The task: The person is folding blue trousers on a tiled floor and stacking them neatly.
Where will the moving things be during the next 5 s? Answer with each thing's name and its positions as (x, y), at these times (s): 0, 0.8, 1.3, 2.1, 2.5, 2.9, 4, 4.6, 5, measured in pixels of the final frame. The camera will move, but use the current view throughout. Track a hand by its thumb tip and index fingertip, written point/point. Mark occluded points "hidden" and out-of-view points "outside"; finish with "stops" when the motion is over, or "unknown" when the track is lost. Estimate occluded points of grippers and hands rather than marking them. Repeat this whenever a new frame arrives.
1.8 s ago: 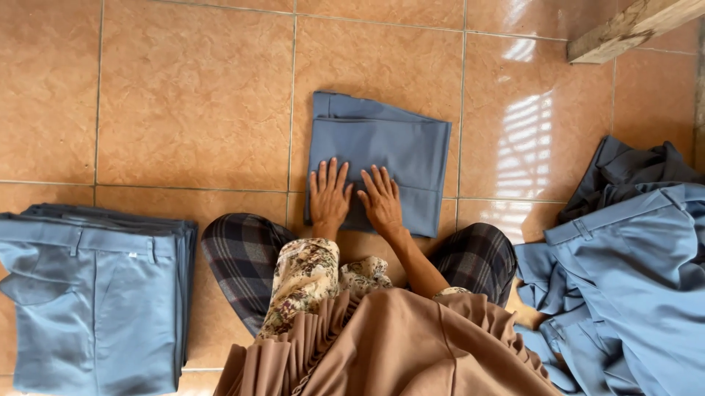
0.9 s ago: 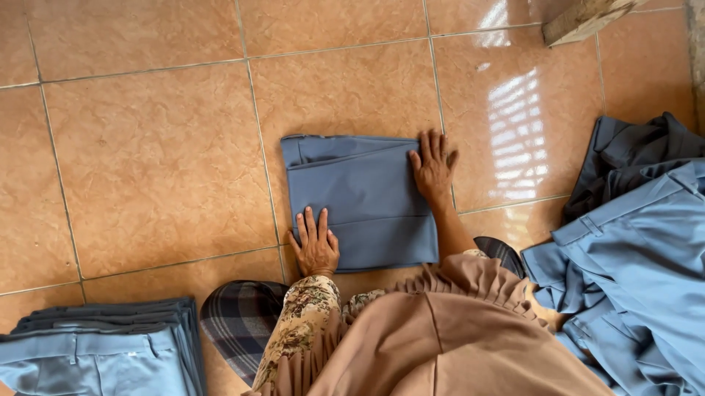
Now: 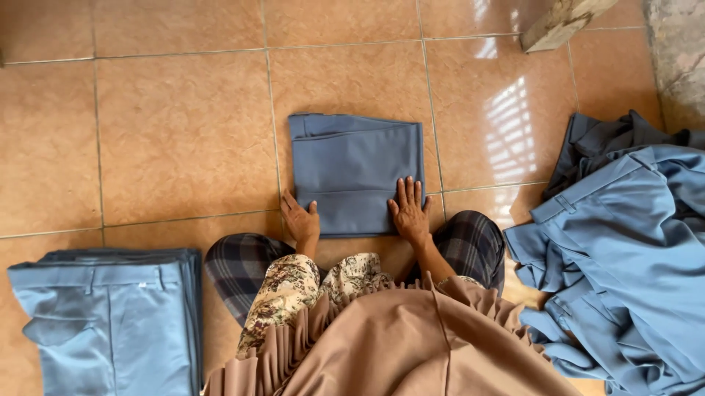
folded blue trousers: (357, 176) (325, 198) (365, 177) (348, 203) (287, 202) (72, 340) (105, 352) stops
left hand: (314, 204)/(286, 188) (316, 213)/(293, 204) (349, 205)/(336, 199) (337, 242)/(305, 225) (225, 256)/(197, 237) outside outside (135, 337)/(99, 334) (213, 253)/(194, 240)
right hand: (389, 201)/(400, 180) (377, 248)/(366, 218) (383, 217)/(376, 223) (407, 177)/(413, 183) (332, 145)/(341, 135) (112, 273)/(141, 226) (129, 347)/(97, 334) (153, 324)/(124, 304) (241, 238)/(230, 213)

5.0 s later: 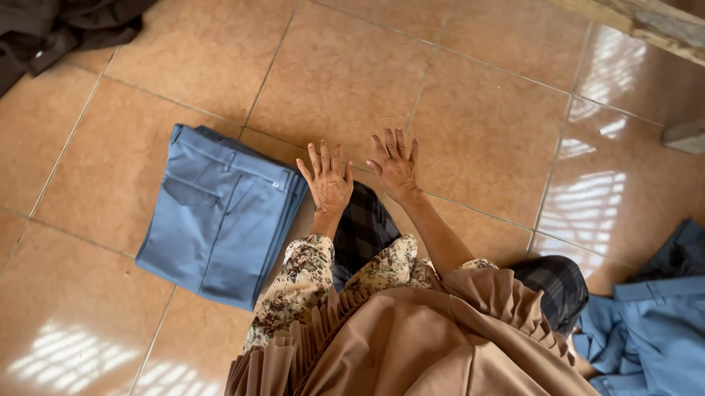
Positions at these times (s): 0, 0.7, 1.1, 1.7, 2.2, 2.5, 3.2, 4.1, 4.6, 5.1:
blue trousers: (666, 335) (666, 335) (666, 335) (666, 335) outside outside outside (631, 316) (617, 304) (626, 303)
left hand: (348, 161)/(338, 143) (487, 172)/(486, 152) (563, 216)/(569, 197) (593, 287)/(602, 277) (657, 245)/(650, 237) (633, 248)/(620, 228) (598, 249)/(613, 243) (543, 213)/(538, 201) (561, 202)/(543, 194) (576, 201)/(589, 184)
right hand: (368, 162)/(372, 134) (500, 178)/(520, 159) (564, 217)/(591, 207) (625, 305)/(677, 291) (592, 291)/(594, 291) (619, 307)/(614, 299) (604, 310)/(613, 300) (682, 257)/(694, 252) (618, 212)/(637, 199) (678, 228)/(667, 217)

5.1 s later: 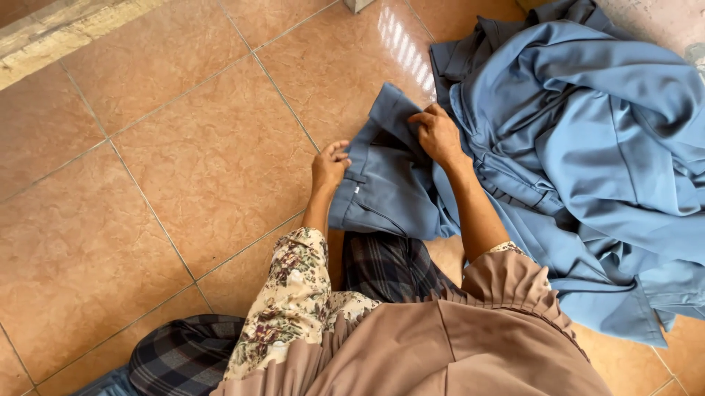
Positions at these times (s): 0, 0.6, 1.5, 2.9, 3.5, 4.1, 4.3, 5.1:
blue trousers: (457, 198) (467, 209) (418, 177) (407, 159) (329, 154) (232, 205) (203, 218) (163, 256)
left hand: (352, 166)/(348, 144) (374, 156)/(383, 115) (293, 113)/(295, 104) (327, 190)/(336, 167) (207, 174)/(210, 181) (133, 297)/(140, 299) (113, 320)/(118, 319) (142, 272)/(160, 261)
right hand: (420, 125)/(408, 123) (383, 158)/(390, 160) (429, 177)/(424, 171) (389, 167)/(384, 159) (348, 177)/(346, 173) (264, 235)/(263, 233) (235, 246)/(231, 244) (317, 213)/(312, 209)

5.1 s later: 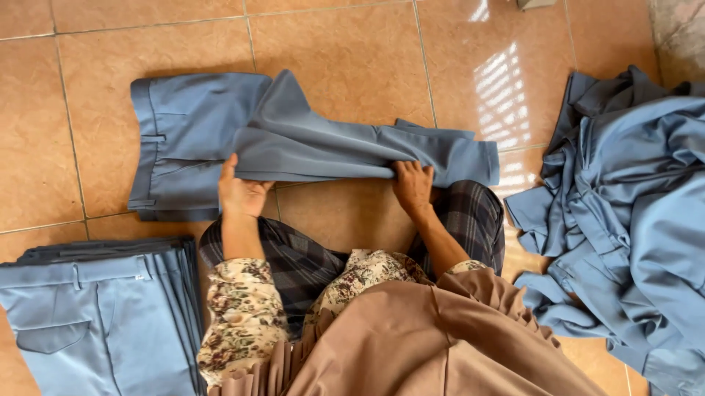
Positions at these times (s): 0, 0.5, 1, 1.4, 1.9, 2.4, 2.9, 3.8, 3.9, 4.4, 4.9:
blue trousers: (303, 141) (248, 145) (249, 145) (244, 138) (222, 128) (243, 152) (247, 153) (243, 146) stops
left hand: (228, 152)/(243, 151) (132, 177)/(156, 183) (216, 167)/(234, 167) (219, 159)/(245, 162) (112, 132)/(126, 129) (186, 183)/(193, 198) (320, 191)/(332, 212) (232, 186)/(232, 188) (234, 187)/(232, 191) (238, 190)/(226, 197) (238, 191)/(206, 194)
right hand: (395, 173)/(393, 167) (417, 132)/(415, 123) (366, 182)/(372, 191) (359, 134)/(327, 137) (403, 90)/(407, 80) (411, 162)/(407, 156) (399, 150)/(405, 148) (390, 143)/(393, 137) (392, 145)/(396, 139) (393, 152)/(402, 146) (374, 150)/(389, 140)

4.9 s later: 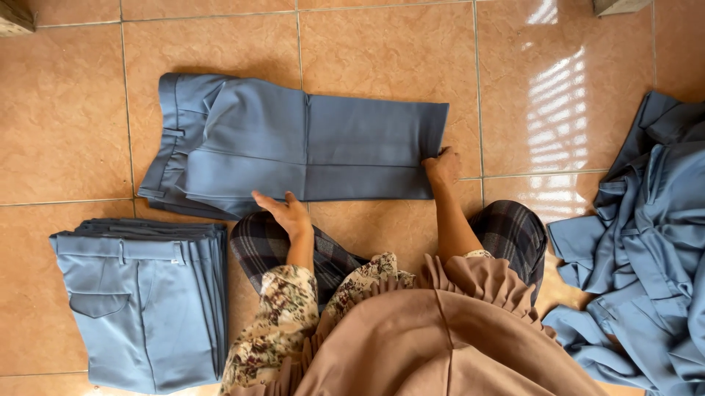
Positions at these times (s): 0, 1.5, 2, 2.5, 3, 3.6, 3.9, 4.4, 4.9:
blue trousers: (292, 146) (366, 164) (352, 162) (350, 175) (350, 175) (359, 165) (366, 160) (447, 172) (422, 178)
left hand: (287, 191)/(256, 191) (392, 148)/(400, 153) (376, 188)/(361, 170) (385, 182)/(376, 161) (416, 164)/(411, 140) (394, 195)/(380, 172) (391, 205)/(377, 184) (463, 216)/(454, 199) (349, 187)/(350, 194)
right hand: (422, 163)/(439, 154) (433, 167)/(447, 127) (491, 163)/(498, 150) (468, 172)/(481, 153) (476, 143)/(491, 123) (511, 180)/(518, 177) (509, 183)/(508, 184) (567, 163)/(558, 160) (398, 213)/(394, 197)

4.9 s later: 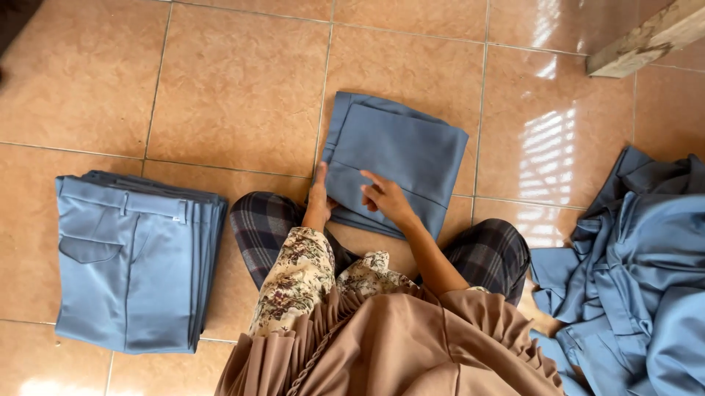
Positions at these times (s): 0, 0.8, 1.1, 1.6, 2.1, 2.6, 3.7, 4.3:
blue trousers: (393, 165) (369, 160) (368, 159) (367, 157) (320, 166) (374, 133) (373, 139) (384, 148)
left hand: (323, 159)/(324, 172) (310, 188)/(295, 176) (315, 196)/(300, 186) (326, 183)/(310, 183) (317, 149)/(298, 146) (290, 135)/(284, 125) (320, 142)/(305, 141) (326, 108)/(319, 86)
right hand: (365, 187)/(363, 173) (396, 216)/(401, 193) (392, 217)/(401, 194) (382, 229)/(402, 192) (368, 213)/(376, 225) (404, 191)/(417, 192) (422, 176)/(430, 180) (447, 141)/(449, 139)

